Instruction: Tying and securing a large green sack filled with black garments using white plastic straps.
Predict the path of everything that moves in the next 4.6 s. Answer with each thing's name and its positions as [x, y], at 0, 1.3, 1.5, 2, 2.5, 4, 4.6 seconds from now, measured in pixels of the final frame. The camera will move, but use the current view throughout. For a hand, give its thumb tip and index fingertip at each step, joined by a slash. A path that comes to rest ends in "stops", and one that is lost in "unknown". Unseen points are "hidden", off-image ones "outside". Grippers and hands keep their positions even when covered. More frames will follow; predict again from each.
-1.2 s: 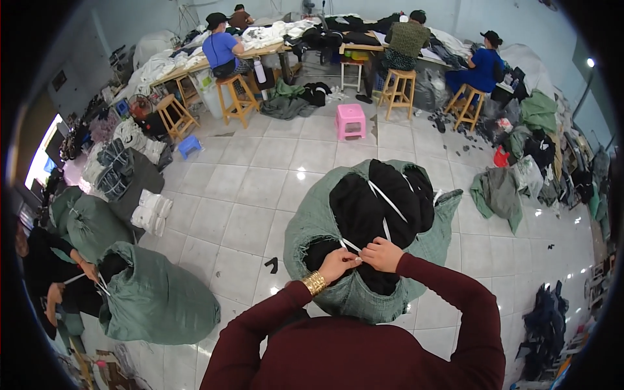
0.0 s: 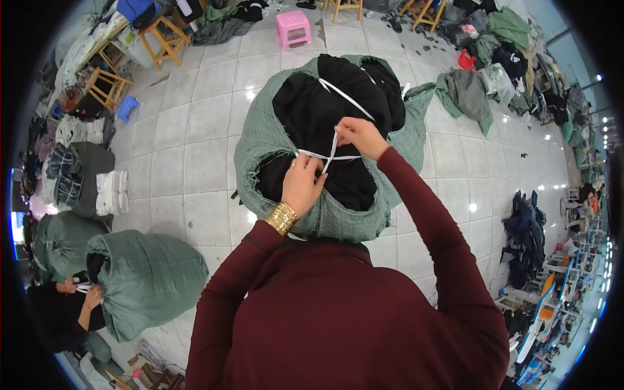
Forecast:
left hand: [323, 174]/[319, 169] [322, 166]/[324, 172] [321, 168]/[326, 166] [321, 172]/[321, 169] [321, 160]/[317, 158] [318, 164]/[316, 157] [318, 164]/[317, 153]
right hand: [337, 128]/[338, 135] [335, 173]/[340, 175] [334, 167]/[340, 168] [331, 172]/[325, 172] [332, 163]/[336, 163] [325, 165]/[325, 162] [321, 164]/[327, 163]

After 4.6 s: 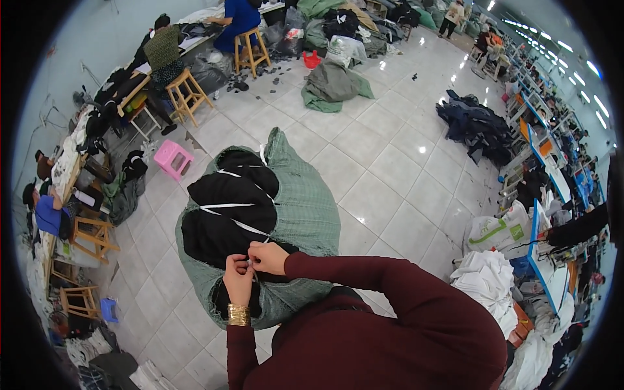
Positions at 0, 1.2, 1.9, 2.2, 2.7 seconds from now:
white plastic strap: [250, 261] [257, 258] [257, 252] stops
left hand: [251, 265]/[243, 259] [259, 262]/[250, 261] [261, 256]/[260, 256] stops
right hand: [253, 263]/[256, 259] [265, 259]/[270, 258] [253, 248]/[259, 247] [261, 248]/[264, 237] [246, 237]/[256, 241]

